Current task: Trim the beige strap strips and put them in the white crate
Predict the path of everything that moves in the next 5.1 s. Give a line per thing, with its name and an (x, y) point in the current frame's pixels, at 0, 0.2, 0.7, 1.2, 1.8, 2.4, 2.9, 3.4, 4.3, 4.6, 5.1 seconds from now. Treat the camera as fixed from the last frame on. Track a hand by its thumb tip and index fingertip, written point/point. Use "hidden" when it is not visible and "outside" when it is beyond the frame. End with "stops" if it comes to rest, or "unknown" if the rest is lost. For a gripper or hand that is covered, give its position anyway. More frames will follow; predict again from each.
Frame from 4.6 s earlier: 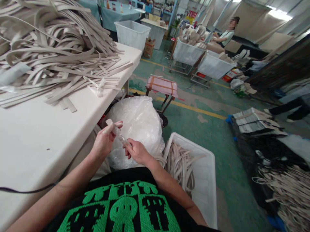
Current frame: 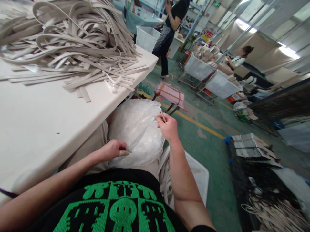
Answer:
single beige strap: (163, 117) (160, 109) (163, 105) (135, 129) (138, 127) (147, 129) (131, 144) (132, 145) (134, 142) (133, 137) (132, 147)
clear plastic sleeve: (140, 135) (141, 132) (141, 129) (122, 139) (129, 134) (131, 137) (126, 131) (132, 135) (132, 126) (129, 120) (123, 126)
left hand: (129, 154)/(126, 156) (130, 154)/(128, 154) (129, 150)/(126, 148) (127, 134)/(126, 142) (131, 148)/(130, 149) (130, 139)/(126, 143) (129, 131)/(128, 135) (133, 137)/(132, 143) (135, 137)/(136, 142) (136, 140)/(136, 147) (131, 139)/(132, 142)
right hand: (156, 116)/(156, 121) (155, 109)/(155, 114) (158, 106)/(155, 109) (128, 133)/(131, 136) (131, 130)/(132, 133) (139, 131)/(137, 137) (124, 149)/(123, 158) (124, 149)/(122, 154) (134, 149)/(130, 153) (135, 147)/(131, 152) (133, 151)/(130, 156)

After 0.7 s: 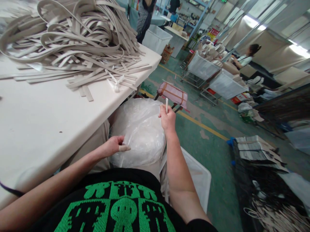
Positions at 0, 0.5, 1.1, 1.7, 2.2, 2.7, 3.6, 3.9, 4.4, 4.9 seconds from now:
single beige strap: (167, 106) (137, 129) (140, 127) (149, 129) (133, 145) (133, 145) (136, 142) (135, 137) (134, 147) (137, 155)
clear plastic sleeve: (143, 129) (124, 139) (130, 134) (133, 137) (128, 130) (134, 135) (134, 126) (132, 120) (125, 126) (126, 134)
left hand: (131, 150)/(127, 148) (129, 134)/(128, 142) (133, 149)/(132, 150) (131, 139)/(127, 143) (131, 131)/(130, 135) (135, 137)/(133, 143) (137, 137)/(138, 142) (138, 140)/(138, 148) (133, 139)/(134, 142) (135, 142)/(136, 145)
right hand: (161, 106)/(158, 109) (130, 133)/(133, 137) (133, 130)/(134, 133) (141, 131)/(139, 137) (125, 149)/(125, 158) (126, 149)/(124, 154) (136, 149)/(131, 153) (137, 147)/(132, 153) (135, 151)/(131, 156) (137, 154)/(134, 162)

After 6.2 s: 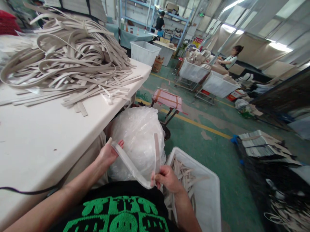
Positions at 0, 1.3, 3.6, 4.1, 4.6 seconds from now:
single beige strap: (148, 184) (149, 155) hidden hidden hidden
clear plastic sleeve: (130, 165) (145, 157) hidden hidden hidden
bunch of beige straps: hidden hidden (55, 81) (46, 75) (54, 89)
left hand: (115, 139)/(121, 139) (142, 164)/(137, 163) (49, 86)/(49, 84) (30, 80)/(34, 83) (47, 107)/(51, 116)
right hand: (153, 175)/(150, 179) (163, 144)/(154, 147) unknown

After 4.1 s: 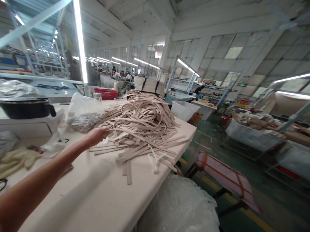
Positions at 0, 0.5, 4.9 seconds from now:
bunch of beige straps: (116, 131) (124, 170) hidden
left hand: (106, 135)/(107, 137) (111, 200)/(106, 203) (110, 197)/(106, 205)

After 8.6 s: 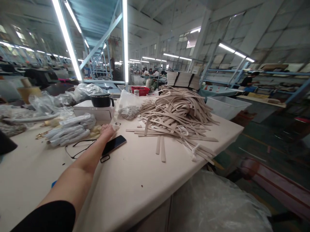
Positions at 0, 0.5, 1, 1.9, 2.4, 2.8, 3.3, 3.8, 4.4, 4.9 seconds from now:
clear plastic sleeve: (114, 128) (108, 121) (182, 200) outside (205, 231) outside outside (214, 230) (207, 231) outside
left hand: (117, 129)/(114, 130) (113, 116)/(114, 121) outside outside outside (202, 231)/outside outside outside outside outside

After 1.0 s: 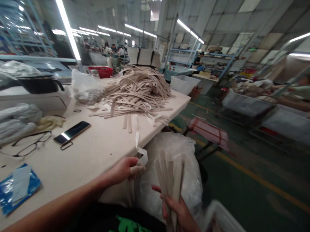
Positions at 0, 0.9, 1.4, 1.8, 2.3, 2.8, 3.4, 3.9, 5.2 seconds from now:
bunch of beige straps: (171, 184) (171, 163) (190, 182) (175, 196) (171, 193) (174, 178) (169, 187) (168, 180) (179, 181)
clear plastic sleeve: (140, 150) (169, 192) (164, 165) (165, 166) (168, 171) (166, 159) (162, 162) (163, 169) (166, 177)
left hand: (145, 169)/(141, 174) (161, 201)/(156, 207) (157, 165)/(154, 169) (157, 164)/(158, 167) (164, 175)/(161, 177) (168, 180)/(168, 191) (165, 177)/(165, 184) (167, 185)/(166, 198) (164, 188)/(161, 191)
right hand: (164, 193)/(156, 190) (166, 175)/(163, 175) (179, 193)/(173, 198) (171, 216)/(168, 222) (169, 207)/(168, 209) (168, 194)/(164, 201) (165, 194)/(163, 200) (165, 194)/(162, 197) (170, 191)/(167, 196)

